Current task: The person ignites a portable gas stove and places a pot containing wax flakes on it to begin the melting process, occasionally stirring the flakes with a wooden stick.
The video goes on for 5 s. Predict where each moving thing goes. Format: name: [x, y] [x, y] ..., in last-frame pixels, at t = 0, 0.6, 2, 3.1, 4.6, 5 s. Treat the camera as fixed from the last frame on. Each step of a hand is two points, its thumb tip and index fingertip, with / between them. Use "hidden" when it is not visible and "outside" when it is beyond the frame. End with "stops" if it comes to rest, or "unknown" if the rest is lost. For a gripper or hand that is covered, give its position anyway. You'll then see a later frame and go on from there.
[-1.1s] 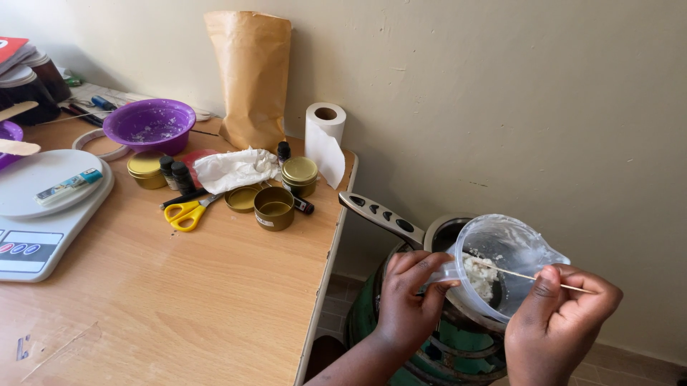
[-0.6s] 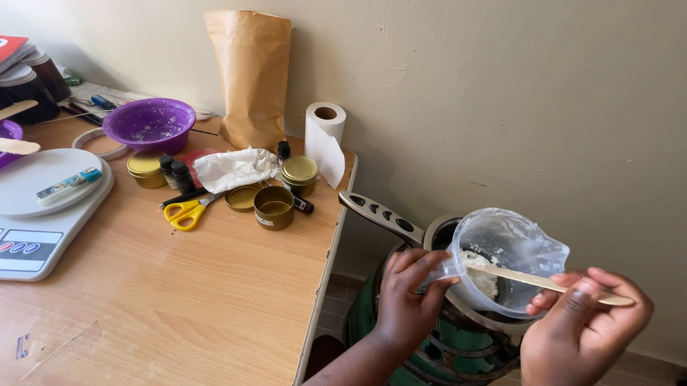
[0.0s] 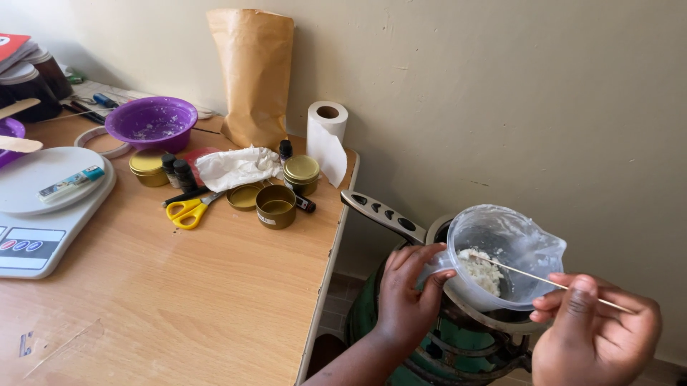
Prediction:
wooden stirring stick: [553, 283] [540, 284] [519, 269] [508, 271] [512, 257] [537, 262]
left hand: [452, 267]/[446, 247] [459, 272]/[443, 244] [456, 275]/[443, 262] [454, 278]/[441, 263] [448, 283]/[439, 263] [437, 272]/[433, 277]
right hand: [587, 277]/[598, 289] [563, 273]/[571, 285] [531, 263]/[537, 265] [514, 279]/[519, 274] [512, 259]/[505, 251] [577, 251]/[551, 251]

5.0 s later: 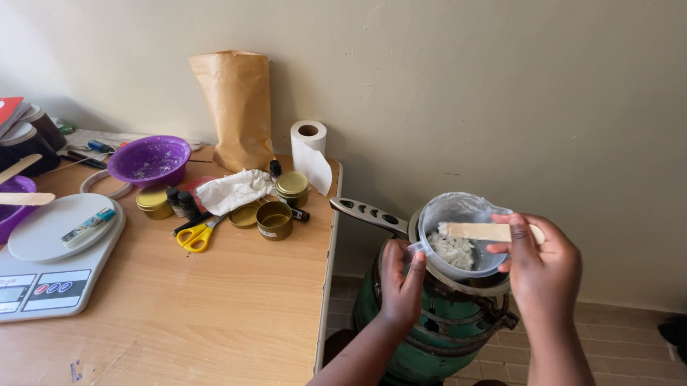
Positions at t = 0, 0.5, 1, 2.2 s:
wooden stirring stick: [492, 232] [500, 228] [491, 242] [482, 246]
right hand: [518, 219]/[501, 222] [520, 222]/[508, 223] [509, 228]/[492, 232] [497, 250]/[481, 240]

